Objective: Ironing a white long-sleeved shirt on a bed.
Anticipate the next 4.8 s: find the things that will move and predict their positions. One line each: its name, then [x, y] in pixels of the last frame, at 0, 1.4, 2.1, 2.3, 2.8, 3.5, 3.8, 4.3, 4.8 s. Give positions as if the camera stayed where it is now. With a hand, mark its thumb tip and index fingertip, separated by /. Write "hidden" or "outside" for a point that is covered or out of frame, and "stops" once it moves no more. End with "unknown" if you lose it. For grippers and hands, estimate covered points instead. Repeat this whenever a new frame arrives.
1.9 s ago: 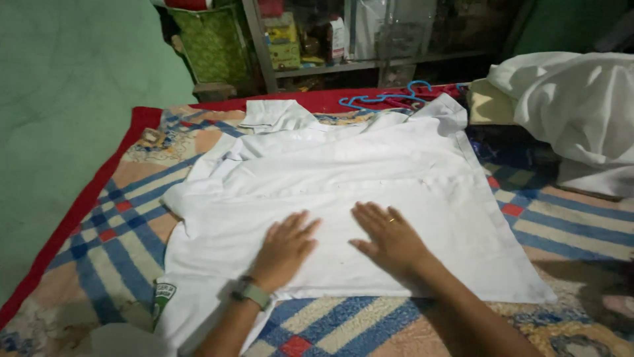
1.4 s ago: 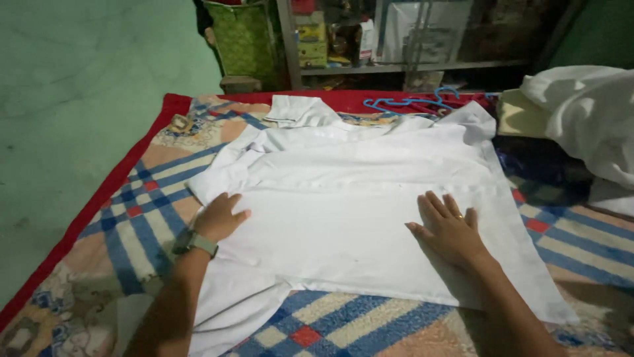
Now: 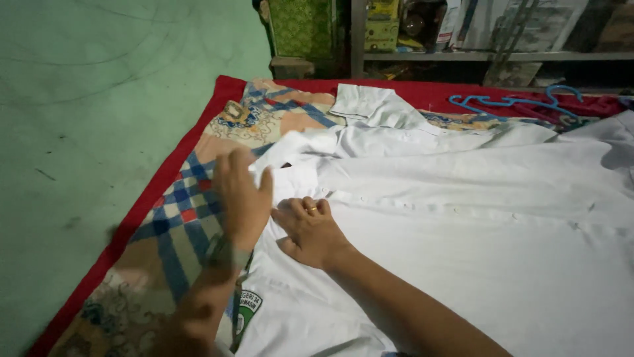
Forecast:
white button-up shirt with green badge: [446, 218] [434, 229] stops
left hand: [277, 178]/[259, 163] [307, 237]/[287, 205] [331, 285]/[313, 245] [284, 266]/[259, 234] [298, 296]/[282, 257] [313, 253]/[299, 220] [329, 253]/[321, 218] [331, 240]/[317, 210] [419, 286]/[401, 242]
right hand: [284, 244]/[275, 212] [320, 235]/[332, 196] [340, 273]/[362, 223] [344, 271]/[364, 223] [356, 262]/[374, 219] [365, 254]/[381, 215] [365, 254]/[381, 214] [466, 280]/[479, 240] [498, 336]/[515, 286]

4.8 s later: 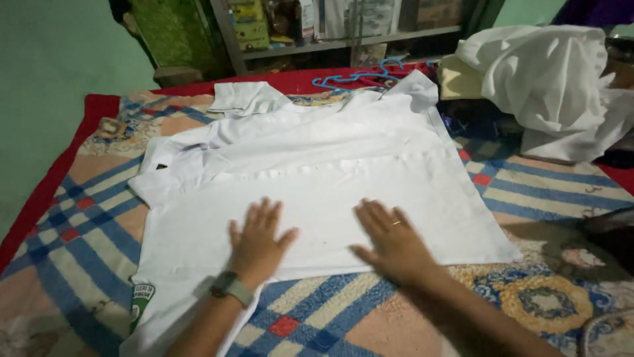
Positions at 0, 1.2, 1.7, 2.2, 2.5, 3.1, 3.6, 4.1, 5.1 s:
left hand: [294, 230]/[276, 200] [222, 170]/[217, 169] [247, 188]/[235, 171] [293, 283]/[315, 245] [275, 284]/[296, 249] [274, 289]/[299, 257] [274, 291]/[299, 258] [275, 288]/[299, 252] [210, 235]/[184, 217]
right hand: [355, 246]/[362, 206] [414, 153]/[418, 145] [396, 174]/[398, 159] [355, 280]/[344, 243] [418, 271]/[422, 231] [494, 285]/[483, 248] [502, 293]/[494, 257] [482, 277]/[473, 242] [407, 207]/[433, 178]

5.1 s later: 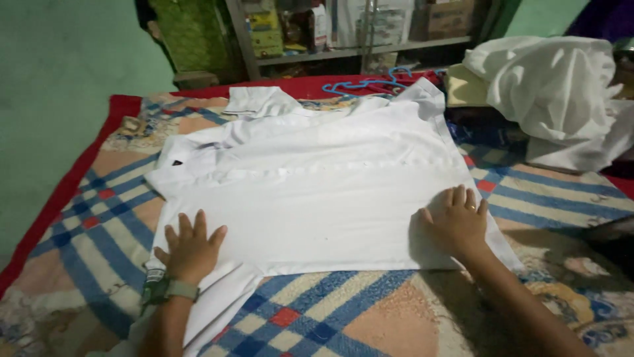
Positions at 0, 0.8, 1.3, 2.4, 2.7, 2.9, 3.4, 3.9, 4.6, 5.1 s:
black clothes iron: [616, 240] [616, 240] [616, 240] [616, 240] [616, 240] [616, 240] outside [486, 229] [471, 192] [473, 184]
left hand: [225, 229]/[201, 212] [191, 208]/[184, 205] [235, 200]/[214, 188] [332, 224]/[320, 199] [347, 227]/[338, 196] [355, 236]/[348, 206] [369, 229]/[356, 201] stops
right hand: [417, 211]/[444, 183] [414, 189]/[435, 165] [418, 189]/[444, 165] [499, 224]/[517, 203] outside outside outside [478, 188]/[485, 203] [465, 150]/[475, 170] [471, 144]/[481, 157]

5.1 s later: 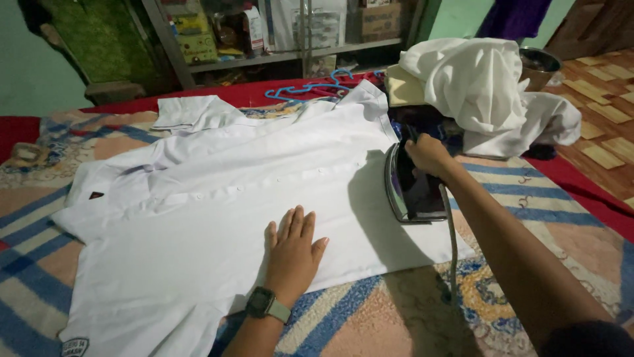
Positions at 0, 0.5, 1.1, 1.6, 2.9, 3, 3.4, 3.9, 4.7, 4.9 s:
black clothes iron: [415, 181] [425, 202] [416, 213] [395, 185] [391, 213] [381, 208] [356, 189] [370, 212] [394, 266] [376, 272]
left hand: [325, 240]/[312, 214] [325, 240]/[311, 214] [325, 240]/[311, 214] [324, 238]/[310, 212] [324, 238]/[310, 213] [324, 237]/[309, 213] [314, 232]/[307, 211] [299, 226]/[285, 204] [239, 248]/[218, 225] [230, 252]/[210, 228]
right hand: [409, 142]/[419, 154] [415, 171]/[423, 165] [403, 175]/[413, 185] [383, 151]/[394, 162] [372, 176]/[384, 188] [365, 171]/[375, 184] [342, 153]/[351, 165] [354, 180]/[364, 180] [394, 253]/[373, 231] [378, 260]/[354, 237]

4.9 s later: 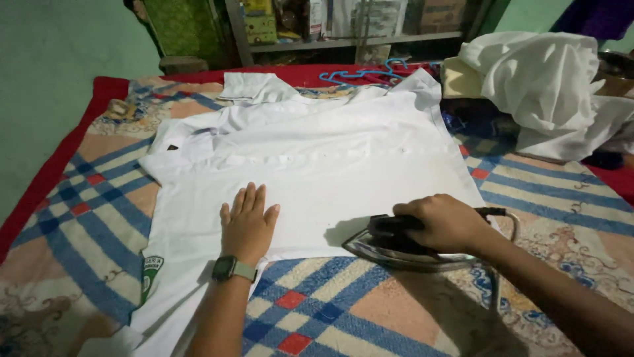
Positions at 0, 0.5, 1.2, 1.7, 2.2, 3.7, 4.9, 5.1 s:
black clothes iron: [408, 243] [342, 247] [394, 248] [443, 249] [364, 246] [424, 207] [429, 200] [444, 203]
left hand: [276, 207]/[262, 185] [263, 205]/[256, 186] [254, 204]/[250, 187] stops
right hand: [412, 233]/[392, 210] [342, 239]/[330, 224] [393, 232]/[397, 226] [443, 235]/[443, 226] [366, 233]/[366, 226] [421, 178]/[430, 179] [439, 167]/[445, 170] [449, 172]/[459, 175]

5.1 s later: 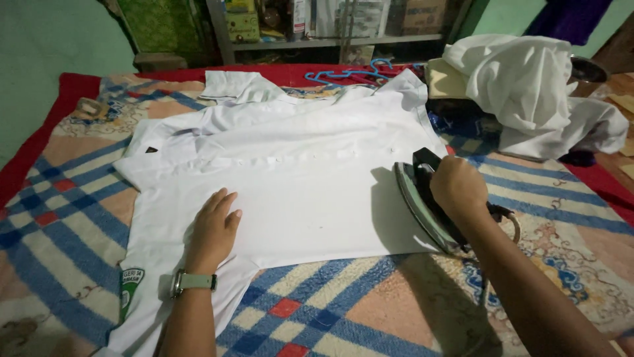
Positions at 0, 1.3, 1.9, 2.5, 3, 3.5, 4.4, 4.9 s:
black clothes iron: [433, 203] [460, 197] [385, 192] [347, 175] [358, 192] [351, 175] [389, 190] [393, 190]
right hand: [437, 173]/[447, 176] [458, 165]/[471, 164] [381, 167]/[389, 164] [351, 146]/[354, 148] [360, 163]/[364, 166] [354, 149]/[358, 151] [397, 161]/[401, 164] [400, 159]/[406, 163]

